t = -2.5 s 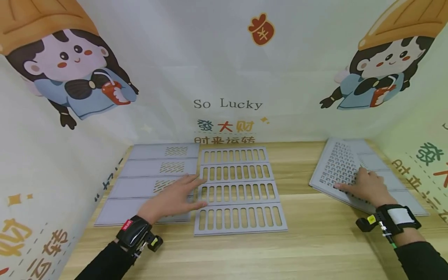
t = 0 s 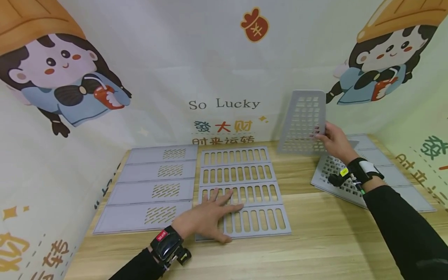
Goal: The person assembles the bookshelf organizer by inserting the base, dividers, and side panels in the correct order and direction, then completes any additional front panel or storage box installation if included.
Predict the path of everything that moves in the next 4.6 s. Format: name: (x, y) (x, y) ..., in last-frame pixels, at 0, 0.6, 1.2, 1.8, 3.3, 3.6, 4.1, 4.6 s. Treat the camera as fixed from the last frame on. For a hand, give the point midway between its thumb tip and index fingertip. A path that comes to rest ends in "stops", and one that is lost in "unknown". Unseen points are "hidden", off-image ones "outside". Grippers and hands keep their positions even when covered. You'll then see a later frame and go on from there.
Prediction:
gray L-shaped perforated divider: (305, 128) (291, 121) (288, 122) (287, 122) (285, 122) (282, 121) stops
right hand: (303, 131) (291, 125) (288, 125) (287, 125) (287, 126) (284, 125) stops

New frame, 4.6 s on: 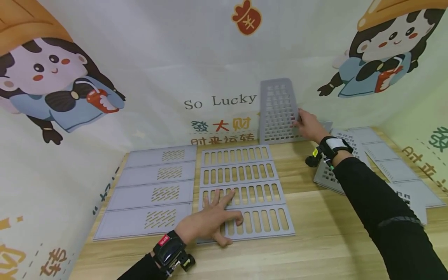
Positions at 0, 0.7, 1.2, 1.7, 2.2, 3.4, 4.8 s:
gray L-shaped perforated divider: (281, 117) (282, 117) (277, 117) (282, 119) (269, 119) hidden (228, 122)
left hand: (228, 227) (228, 227) (228, 226) (226, 227) (225, 228) (225, 227) (230, 218)
right hand: (282, 120) (283, 123) (278, 123) (298, 129) (286, 129) unknown

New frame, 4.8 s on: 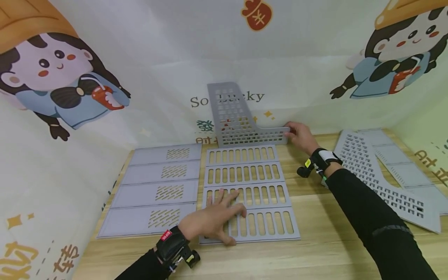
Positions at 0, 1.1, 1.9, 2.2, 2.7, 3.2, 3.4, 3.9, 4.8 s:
gray L-shaped perforated divider: (234, 121) (230, 122) (222, 124) (220, 123) (217, 121) stops
gray L-shaped perforated divider: (365, 171) (365, 171) (365, 171) (365, 171) (365, 171) (363, 170) (360, 169) (355, 166) (312, 133)
left hand: (235, 220) (239, 199) (238, 199) (238, 199) (238, 197) (242, 219) (242, 225) (242, 218) (241, 217)
right hand: (275, 133) (268, 135) (264, 134) (261, 134) (289, 137) (352, 173) (352, 177) (350, 159) (301, 133)

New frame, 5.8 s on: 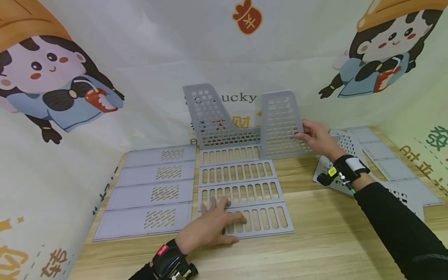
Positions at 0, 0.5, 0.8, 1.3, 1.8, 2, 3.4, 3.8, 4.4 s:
gray L-shaped perforated divider: (283, 131) (254, 133) (255, 134) (244, 135) (235, 136) (235, 137) (220, 135) stops
gray L-shaped perforated divider: (347, 146) (347, 146) (347, 146) (347, 146) (347, 146) (347, 146) (347, 146) (343, 163) (350, 164)
right hand: (284, 134) (263, 138) (268, 142) (259, 144) (257, 145) (267, 146) (270, 142) (335, 161) (345, 169)

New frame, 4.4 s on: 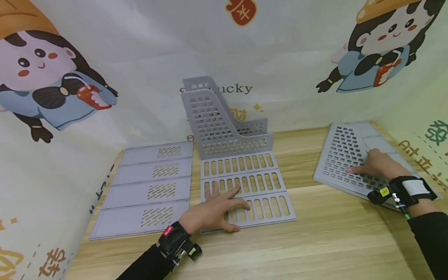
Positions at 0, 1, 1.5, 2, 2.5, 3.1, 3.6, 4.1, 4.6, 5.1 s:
gray L-shaped perforated divider: (347, 161) (302, 139) (299, 140) (253, 145) (217, 149) stops
gray L-shaped perforated divider: hidden (345, 173) (345, 173) (345, 173) (345, 173) (345, 173) (341, 163) (342, 164) (344, 161) (339, 147)
right hand: (344, 165) (301, 142) (296, 145) (257, 152) (224, 154) (232, 151) (326, 162) (333, 167) (343, 164) (334, 146)

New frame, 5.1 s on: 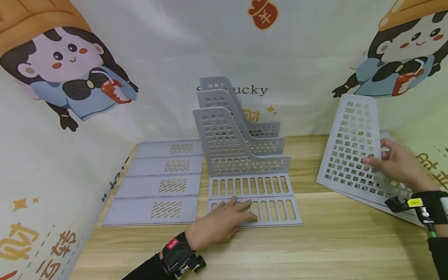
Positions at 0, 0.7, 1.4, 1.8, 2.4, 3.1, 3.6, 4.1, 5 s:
gray L-shaped perforated divider: (354, 153) (331, 159) (327, 165) (287, 167) (241, 170) (226, 170) stops
gray L-shaped perforated divider: hidden (363, 185) (363, 185) (363, 185) (363, 185) (363, 185) (356, 173) (346, 171) (339, 170)
left hand: (242, 216) (243, 217) (243, 216) (241, 217) (241, 218) (239, 217) (232, 217) (231, 218) (217, 213)
right hand: (348, 153) (327, 161) (324, 166) (291, 175) (249, 179) (268, 163) (348, 177) (343, 172) (338, 180)

